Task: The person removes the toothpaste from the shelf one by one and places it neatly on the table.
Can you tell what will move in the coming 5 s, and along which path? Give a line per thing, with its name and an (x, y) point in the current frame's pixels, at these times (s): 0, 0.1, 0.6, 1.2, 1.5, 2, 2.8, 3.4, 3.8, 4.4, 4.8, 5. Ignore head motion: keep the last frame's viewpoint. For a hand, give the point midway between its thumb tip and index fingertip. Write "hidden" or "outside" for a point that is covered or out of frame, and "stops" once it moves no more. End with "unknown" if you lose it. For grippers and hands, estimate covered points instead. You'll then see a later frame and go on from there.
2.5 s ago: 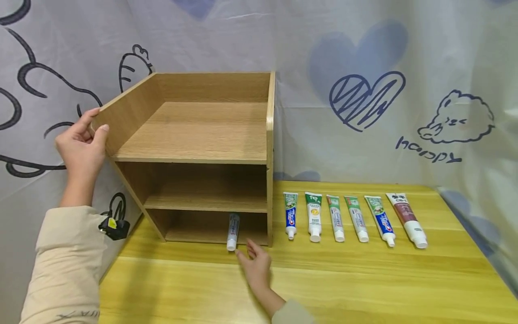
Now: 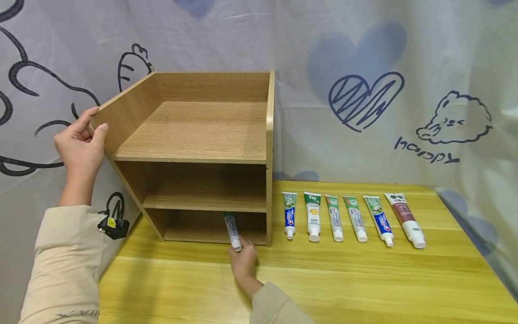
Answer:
green and white toothpaste tube: (232, 229) (232, 230) (235, 230) (237, 230) (240, 231) (244, 235) (253, 242) (263, 248) (272, 250) (288, 251) (306, 249) (318, 244)
right hand: (235, 238) (236, 238) (241, 237) (247, 238) (251, 238) (256, 240) (271, 244) (284, 246) (294, 246) (309, 245) (328, 243) (338, 240)

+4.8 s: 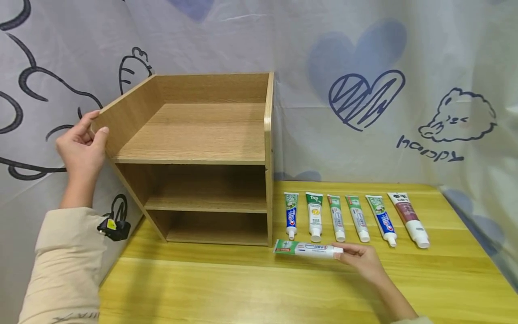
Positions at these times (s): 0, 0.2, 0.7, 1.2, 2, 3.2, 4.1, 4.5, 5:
green and white toothpaste tube: (307, 249) (319, 244) (349, 234) (371, 231) (415, 227) (451, 236) (443, 231) (436, 223) (434, 220)
right hand: (330, 244) (340, 241) (370, 237) (392, 238) (434, 240) (457, 246) (446, 240) (439, 234) (438, 234)

